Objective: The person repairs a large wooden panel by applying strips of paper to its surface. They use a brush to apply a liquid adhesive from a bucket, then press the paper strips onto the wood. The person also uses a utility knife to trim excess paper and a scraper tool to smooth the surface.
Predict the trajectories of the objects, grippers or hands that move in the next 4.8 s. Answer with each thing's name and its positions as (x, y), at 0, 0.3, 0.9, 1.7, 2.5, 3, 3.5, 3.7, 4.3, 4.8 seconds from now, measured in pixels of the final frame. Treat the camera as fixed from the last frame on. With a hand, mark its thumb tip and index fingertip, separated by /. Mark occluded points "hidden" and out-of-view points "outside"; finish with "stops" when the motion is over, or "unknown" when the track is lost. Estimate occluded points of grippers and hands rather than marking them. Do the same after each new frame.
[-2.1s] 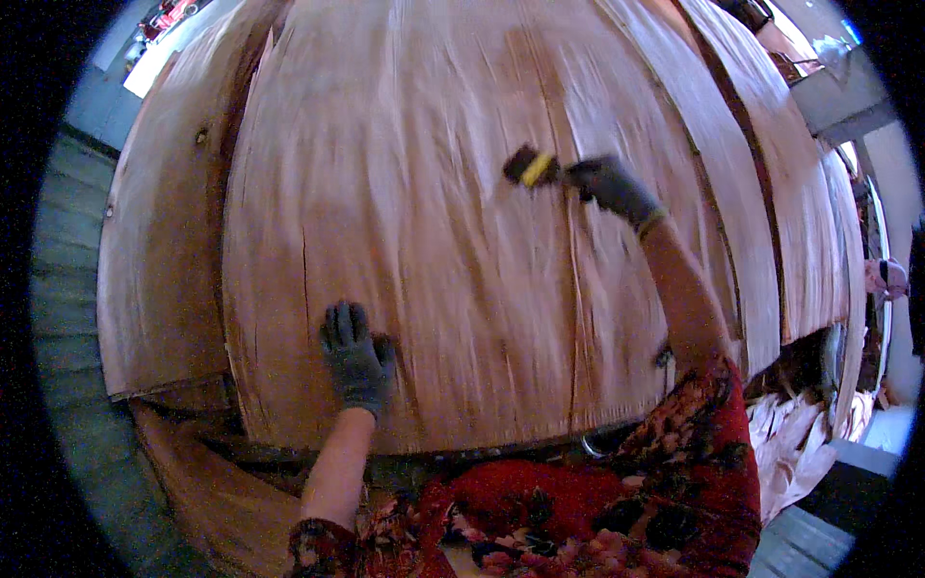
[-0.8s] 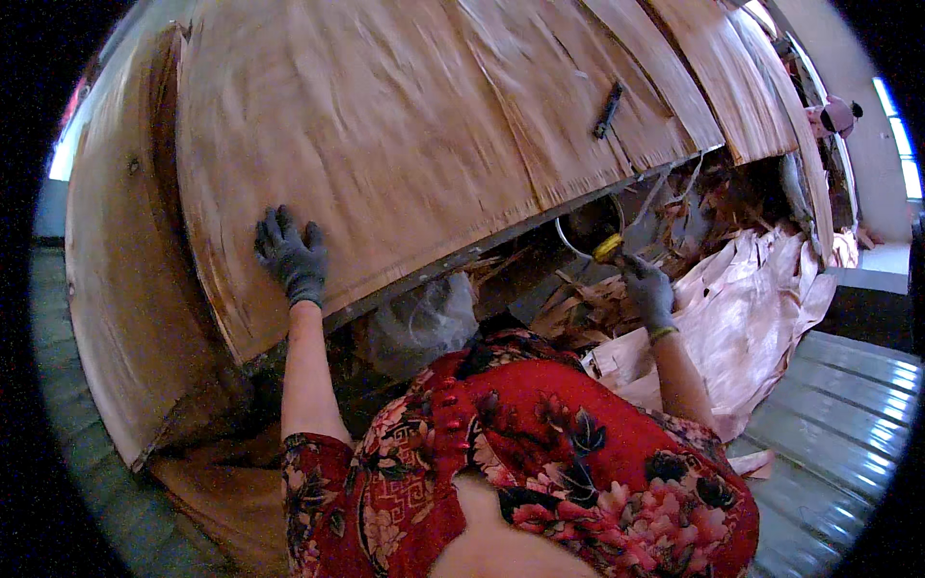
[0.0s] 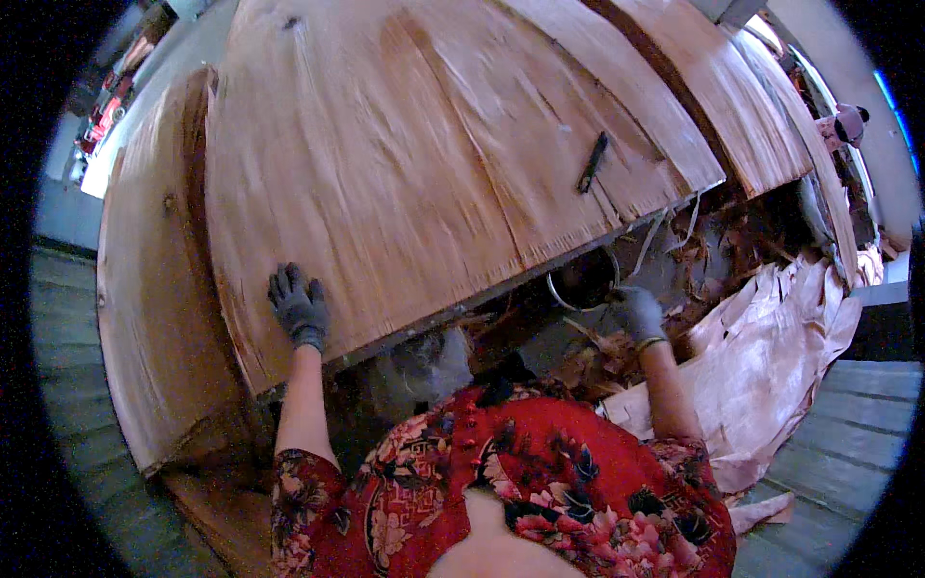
brush with yellow band: (603, 293) (539, 248) (447, 66) (542, 240) (518, 208) (502, 187) (588, 289) (577, 291) (576, 298) (576, 305)
black utility knife: (593, 162) (593, 162) (593, 162) (593, 162) (593, 162) (593, 162) (593, 162) (593, 162) (600, 141) (591, 133)
left hand: (313, 282)/(293, 266) (309, 290)/(288, 272) (326, 293)/(304, 276) (332, 275)/(303, 259) (339, 240)/(314, 222) (327, 234)/(302, 218) (325, 216)/(300, 204) (317, 217)/(292, 207) (308, 222)/(290, 215) (297, 222)/(277, 211)
right hand: (616, 301)/(616, 293) (573, 269)/(572, 257) (468, 76)/(457, 67) (577, 251)/(575, 242) (440, 45)/(449, 46) (540, 210)/(536, 200) (594, 300)/(593, 291) (581, 304)/(582, 297) (569, 154)/(573, 148) (560, 142)/(583, 135)

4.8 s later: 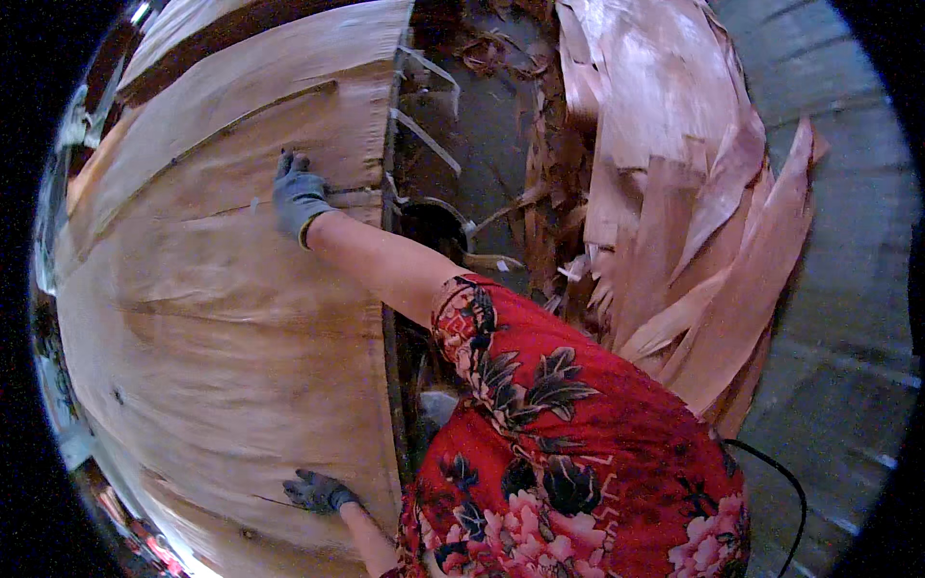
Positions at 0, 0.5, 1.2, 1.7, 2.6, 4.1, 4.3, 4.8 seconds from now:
black utility knife: (285, 156) (480, 288) (673, 306) (708, 236) (776, 203) (409, 167) (444, 128) (442, 131)
reddish wood veneer strip: (668, 321) (668, 321) (668, 321) (700, 253) (692, 235) (229, 294) (312, 275) (342, 265)
left hand: (299, 472)/(285, 483) (283, 452)/(267, 463) (451, 390)/(421, 367) (545, 308)/(541, 266) (653, 239)/(632, 195) (253, 393)/(242, 369) (340, 367)/(340, 355) (353, 357)/(349, 345)
right hand: (288, 189)/(291, 155) (467, 301)/(458, 295) (659, 310)/(656, 314) (692, 229)/(694, 239) (744, 232)/(749, 228) (434, 173)/(412, 173) (465, 129)/(447, 138) (459, 127)/(444, 139)

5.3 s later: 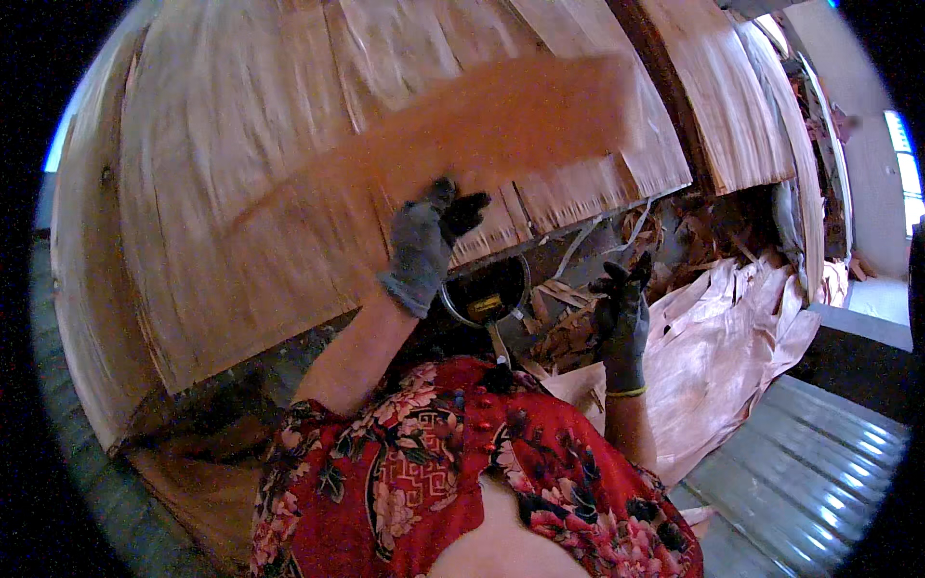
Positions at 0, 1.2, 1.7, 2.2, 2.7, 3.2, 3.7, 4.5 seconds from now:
black utility knife: (619, 276) (507, 166) (505, 161) (507, 163) (528, 229) (589, 224) (651, 178) (680, 184)
reddish wood veneer strip: (455, 137) (489, 172) (496, 189) (494, 191) (506, 187) (506, 183) (569, 159) (640, 131)
left hand: (448, 185)/(460, 176) (519, 206)/(509, 173) (485, 191)/(478, 158) (488, 188)/(483, 160) (488, 192)/(483, 159) (477, 189)/(473, 156) (474, 192)/(468, 155) (382, 256)/(378, 188)
right hand: (631, 281)/(608, 266) (510, 182)/(516, 184) (507, 182)/(520, 179) (511, 191)/(523, 181) (531, 258)/(545, 245) (569, 234)/(573, 226) (627, 175)/(629, 173) (657, 189)/(666, 162)

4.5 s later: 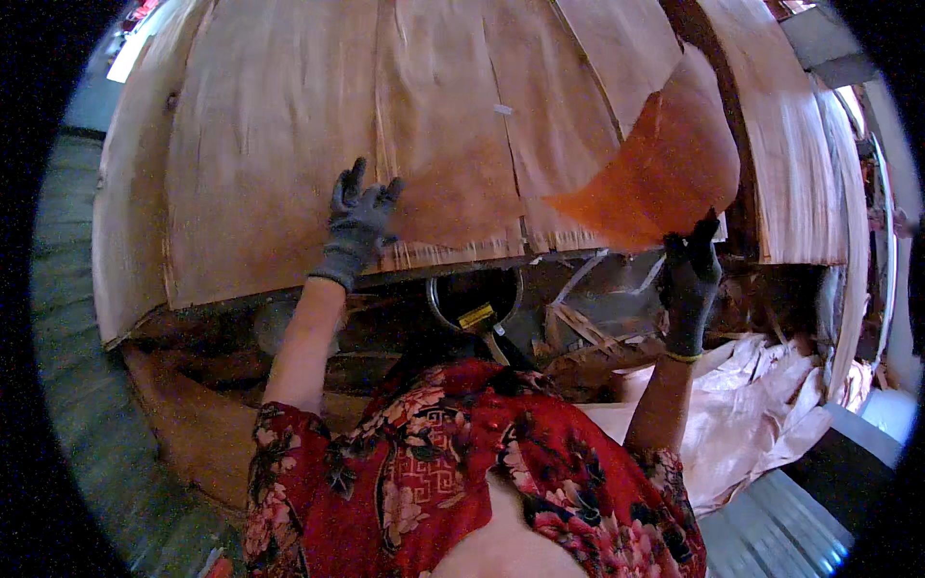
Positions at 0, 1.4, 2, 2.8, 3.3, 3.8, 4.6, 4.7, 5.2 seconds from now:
black utility knife: (699, 236) (570, 160) (567, 159) (537, 143) (569, 212) (578, 285) (539, 146) (535, 146) (533, 194)
reddish wood veneer strip: (668, 171) (518, 160) (517, 161) (505, 103) (511, 120) (517, 121) (507, 94) (503, 96) (512, 106)
tapered wood veneer piece: (441, 202) (284, 229) stops
left hand: (395, 238)/(402, 175) (480, 186)/(456, 113) (502, 191)/(485, 120) (512, 188)/(519, 167) (512, 205)/(521, 160) (510, 190)/(518, 158) (505, 164)/(519, 147) (505, 163)/(519, 146) (505, 171)/(529, 152)
right hand: (672, 235)/(690, 210) (560, 179)/(571, 178) (559, 178)/(568, 181) (541, 150)/(554, 151) (574, 229)/(584, 226) (568, 299)/(583, 294) (525, 161)/(533, 166) (523, 159)/(532, 164) (525, 216)/(534, 217)

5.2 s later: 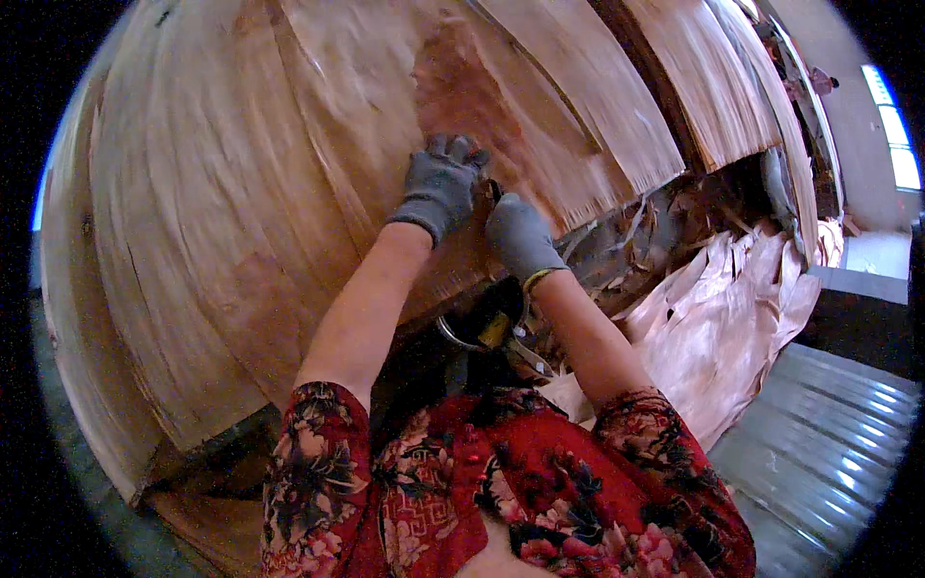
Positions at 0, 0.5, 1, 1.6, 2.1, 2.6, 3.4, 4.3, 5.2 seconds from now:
black utility knife: (494, 191) (530, 276) (543, 126) (703, 231) (584, 169) (573, 155) stops
reddish wood veneer strip: (465, 113) (473, 121) (474, 101) (687, 194) (717, 262) hidden hidden hidden hidden
white paper tape strip: hidden hidden hidden (573, 254) (573, 254) (573, 254) (569, 268) (542, 276) (534, 220)
left hand: (465, 179)/(482, 152) (457, 173)/(477, 149) (484, 188)/(480, 166) (490, 197)/(486, 188) (480, 201)/(482, 188) (479, 203)/(484, 186) (473, 197)/(479, 183) (497, 286)/(485, 288) (496, 201)/(488, 155)
right hand: (498, 217)/(506, 214) (522, 303)/(534, 297) (510, 145)/(521, 137) (692, 217)/(689, 217) (559, 186)/(552, 158) (592, 217)/(594, 206) (580, 273)/(575, 269) (582, 270)/(572, 268) (559, 205)/(562, 201)

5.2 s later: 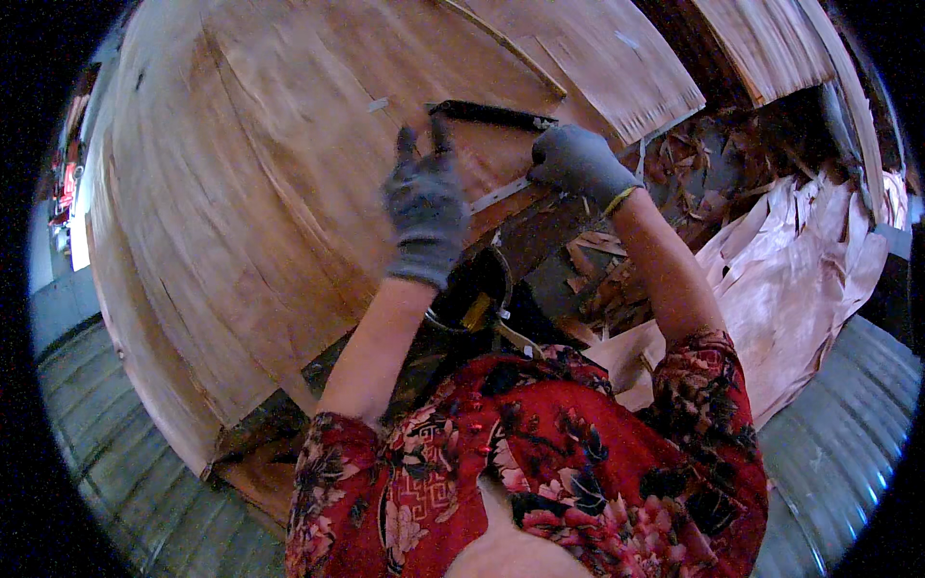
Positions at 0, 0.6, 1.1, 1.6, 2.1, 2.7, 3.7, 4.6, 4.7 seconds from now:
white paper tape strip: (499, 194) (526, 221) (504, 194) (496, 197) stops
white paper tape strip: hidden hidden hidden hidden hidden hidden (528, 248) (306, 392) (323, 406)
left hand: (459, 179)/(437, 133) (525, 157)/(509, 110) (491, 226)/(468, 179) (480, 215)/(461, 170) (452, 184)/(416, 144) (467, 171)/(460, 131) (464, 244)/(460, 193) (309, 365)/(307, 358) (311, 379)/(309, 374)
right hand: (539, 169)/(546, 163) (563, 241)/(558, 222) (495, 163)/(482, 153) (424, 140)/(437, 130) (446, 125)/(462, 108) (468, 127)/(478, 124) (544, 270)/(530, 257) (478, 231)/(472, 203) (505, 231)/(499, 208)

